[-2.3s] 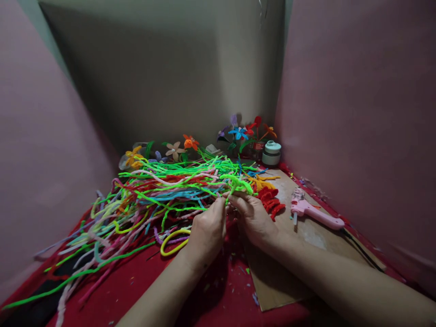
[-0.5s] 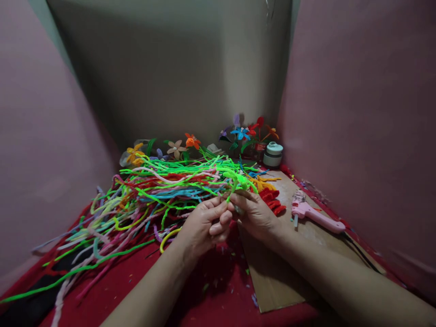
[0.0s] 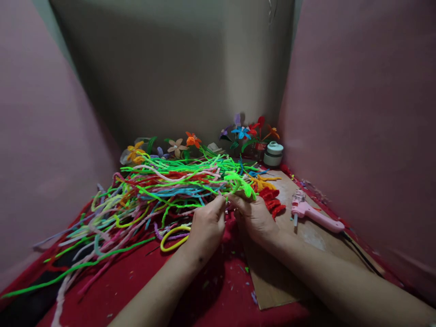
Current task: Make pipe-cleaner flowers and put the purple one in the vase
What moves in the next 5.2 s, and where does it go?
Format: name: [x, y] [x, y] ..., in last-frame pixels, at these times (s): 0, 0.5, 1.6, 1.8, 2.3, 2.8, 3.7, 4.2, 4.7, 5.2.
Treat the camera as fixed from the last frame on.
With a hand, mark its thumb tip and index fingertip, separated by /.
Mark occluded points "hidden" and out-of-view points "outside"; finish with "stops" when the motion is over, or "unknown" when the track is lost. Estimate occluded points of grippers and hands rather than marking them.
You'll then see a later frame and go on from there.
left hand: [224, 207]/[226, 216] [232, 200]/[230, 210] [234, 204]/[231, 217] [233, 206]/[232, 218] [233, 207]/[233, 217] [233, 203]/[233, 214] [233, 203]/[233, 210] [228, 203]/[228, 214] [230, 198]/[227, 211] [231, 200]/[230, 212]

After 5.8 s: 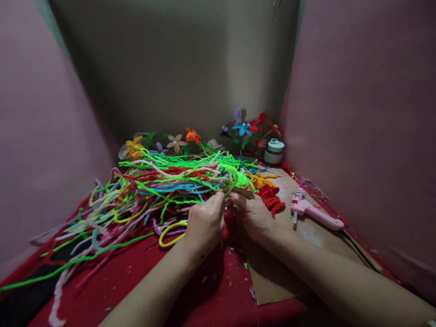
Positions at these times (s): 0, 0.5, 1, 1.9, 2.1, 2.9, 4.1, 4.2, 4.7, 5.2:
left hand: [223, 203]/[225, 206] [229, 197]/[226, 210] [228, 196]/[227, 204] [226, 201]/[228, 210] [228, 197]/[225, 210] [231, 199]/[230, 207] [231, 195]/[226, 207] [231, 195]/[225, 209] [231, 197]/[229, 202] [232, 199]/[230, 208]

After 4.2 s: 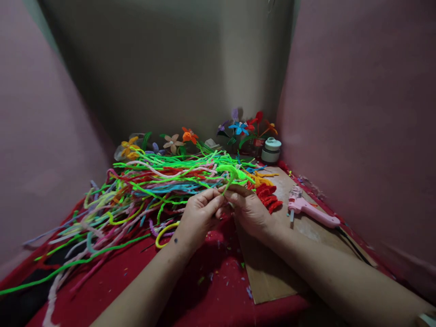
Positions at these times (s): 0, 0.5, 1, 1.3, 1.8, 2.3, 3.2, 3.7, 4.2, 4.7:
left hand: [227, 195]/[221, 209] [227, 197]/[225, 202] [228, 199]/[226, 208] [228, 200]/[229, 204] [228, 198]/[222, 210] [227, 196]/[223, 207] [224, 196]/[223, 206] [226, 198]/[227, 202] [219, 199]/[223, 204] [226, 196]/[222, 205]

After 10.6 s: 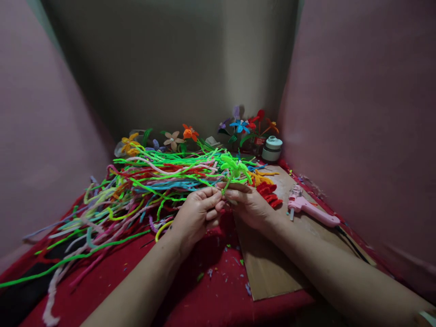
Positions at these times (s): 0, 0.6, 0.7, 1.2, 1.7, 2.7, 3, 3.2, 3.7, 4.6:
green pipe-cleaner flower: [234, 168] [242, 175] [242, 176] [235, 172] [236, 171] [238, 171] [238, 171] [241, 172] [242, 173] [239, 168]
left hand: [225, 193]/[221, 200] [227, 198]/[228, 200] [225, 199]/[228, 198] [221, 198]/[224, 202] [226, 194]/[225, 209] [225, 195]/[224, 200] [230, 197]/[228, 205] [231, 199]/[229, 208] [228, 197]/[223, 201] [231, 197]/[230, 204]
right hand: [227, 195]/[223, 187] [227, 194]/[229, 192] [227, 194]/[228, 191] [225, 196]/[224, 189] [228, 195]/[221, 187] [226, 195]/[222, 188] [227, 195]/[223, 189] [228, 196]/[229, 192] [226, 194]/[227, 190] [228, 191]/[223, 200]

